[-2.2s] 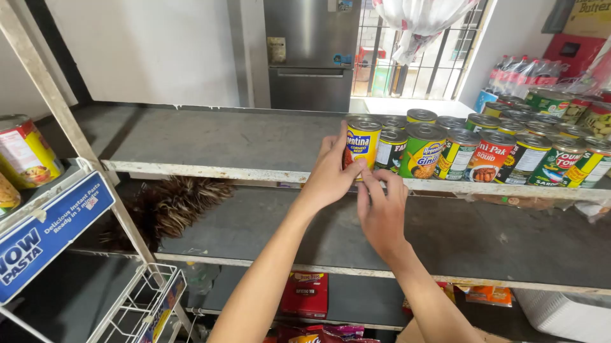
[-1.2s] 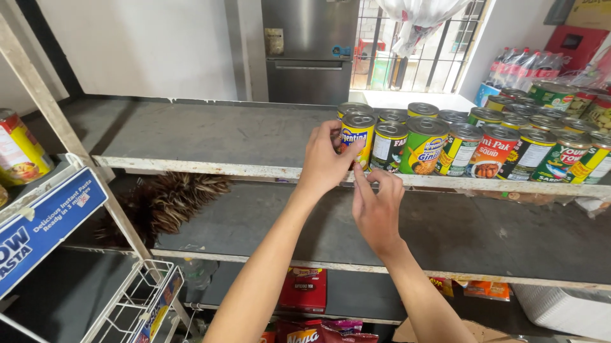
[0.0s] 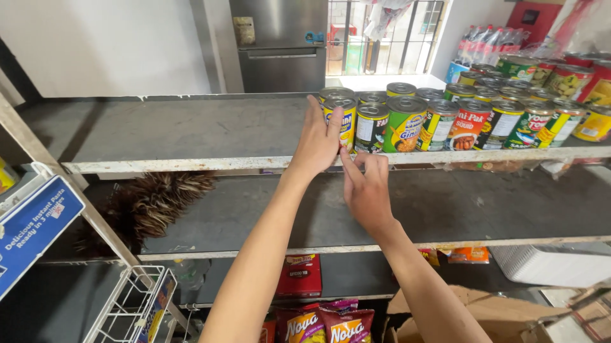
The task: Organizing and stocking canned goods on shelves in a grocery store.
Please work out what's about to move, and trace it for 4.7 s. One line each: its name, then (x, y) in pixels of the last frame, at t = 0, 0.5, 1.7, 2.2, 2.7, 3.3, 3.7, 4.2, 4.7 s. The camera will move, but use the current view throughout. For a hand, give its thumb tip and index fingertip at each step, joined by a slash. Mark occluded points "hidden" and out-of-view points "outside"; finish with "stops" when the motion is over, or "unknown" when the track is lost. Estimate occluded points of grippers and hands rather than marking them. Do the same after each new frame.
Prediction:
yellow Argentina corned beef can: (341, 124) (485, 207) stops
left hand: (339, 109)/(309, 96) (296, 221)/(297, 191) outside unknown
right hand: (348, 172)/(342, 150) (357, 238)/(350, 213) outside unknown

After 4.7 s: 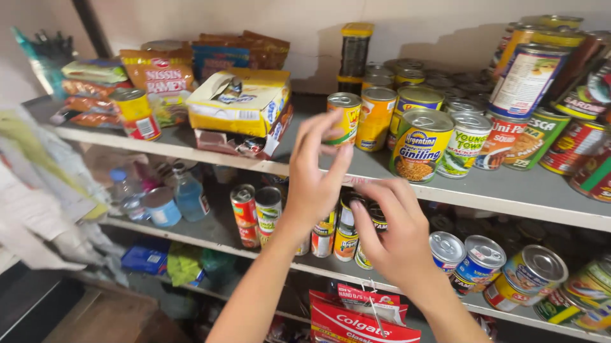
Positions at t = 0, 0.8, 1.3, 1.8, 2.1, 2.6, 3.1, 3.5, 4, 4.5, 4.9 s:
yellow Wow Ulam afritada can: (343, 119) (334, 115) (328, 117) (320, 118) (331, 138) (527, 296) outside hidden hidden hidden hidden
yellow-orange Highlands corned beef can: (375, 119) (367, 110) (365, 126) (357, 147) (376, 166) outside hidden hidden hidden hidden hidden
left hand: (348, 147)/(339, 113) (345, 124)/(327, 93) (340, 124)/(311, 86) (334, 124)/(297, 92) (331, 141)/(310, 103) (512, 285)/(511, 217) outside unknown
right hand: (356, 207)/(361, 190) (351, 142)/(362, 90) (350, 139)/(356, 122) (341, 168)/(348, 163) (361, 179)/(383, 187) outside unknown

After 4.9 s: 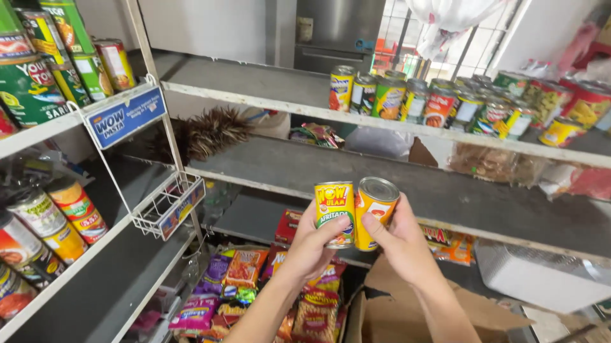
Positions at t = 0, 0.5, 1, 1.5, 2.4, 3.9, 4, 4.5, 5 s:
yellow Wow Ulam afritada can: (334, 214) (300, 142) (307, 83) (319, 85) (307, 72) stops
yellow-orange Highlands corned beef can: (373, 214) (334, 148) (332, 132) (332, 135) (317, 103) (316, 91) (316, 91) (317, 94) (307, 86)
left hand: (345, 220)/(344, 193) (307, 139)/(312, 130) (319, 82)/(312, 69) (331, 87)/(322, 72) (315, 86)/(322, 84) (322, 94)/(314, 78) (321, 93)/(313, 78) (327, 99)/(313, 85) (317, 111)/(292, 78)
right hand: (366, 215)/(372, 190) (332, 151)/(341, 133) (333, 134)/(340, 123) (333, 137)/(342, 127) (323, 104)/(337, 94) (317, 113)/(319, 98) (317, 114)/(317, 101) (320, 118)/(313, 109) (320, 154)/(321, 145)

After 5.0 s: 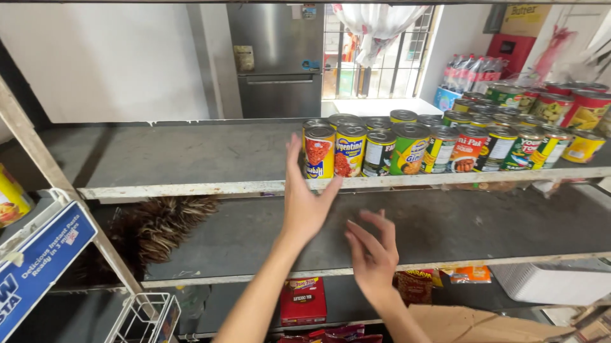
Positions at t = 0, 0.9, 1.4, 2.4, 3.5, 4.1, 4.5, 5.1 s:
left hand: (337, 177)/(295, 140) outside outside unknown
right hand: (349, 233)/(351, 223) outside outside unknown

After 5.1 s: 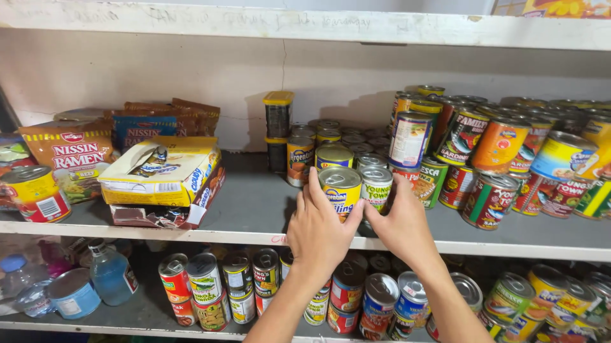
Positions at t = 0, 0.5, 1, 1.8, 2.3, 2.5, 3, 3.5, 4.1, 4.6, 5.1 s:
yellow-green Argentina Giniling can: (340, 194) (361, 233) outside outside hidden hidden outside outside outside outside outside
white-green Young's Town can: (376, 191) (453, 241) outside hidden hidden hidden hidden outside outside outside outside
left hand: (362, 204)/(307, 169) (388, 245)/(333, 190) outside outside unknown
right hand: (366, 201)/(387, 172) (453, 251)/(461, 222) outside unknown

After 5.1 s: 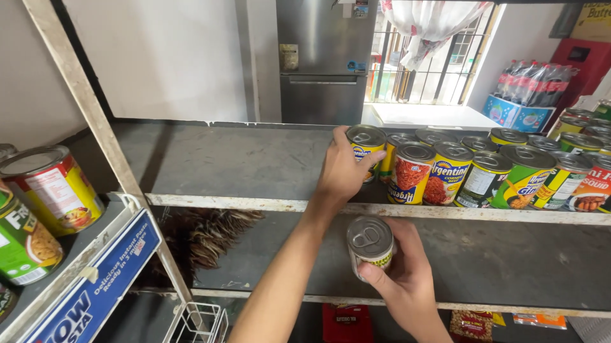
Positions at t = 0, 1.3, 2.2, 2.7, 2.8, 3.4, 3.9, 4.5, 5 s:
white-green Young's Town can: (370, 248) (374, 178) (371, 183) (371, 183) (371, 183) hidden hidden hidden hidden
left hand: (381, 150)/(351, 128) (345, 132)/(353, 141) (336, 139)/(331, 134) outside/(396, 339) outside outside unknown
right hand: (361, 265)/(376, 222) (366, 185)/(384, 167) (378, 260)/(387, 249) outside outside outside unknown

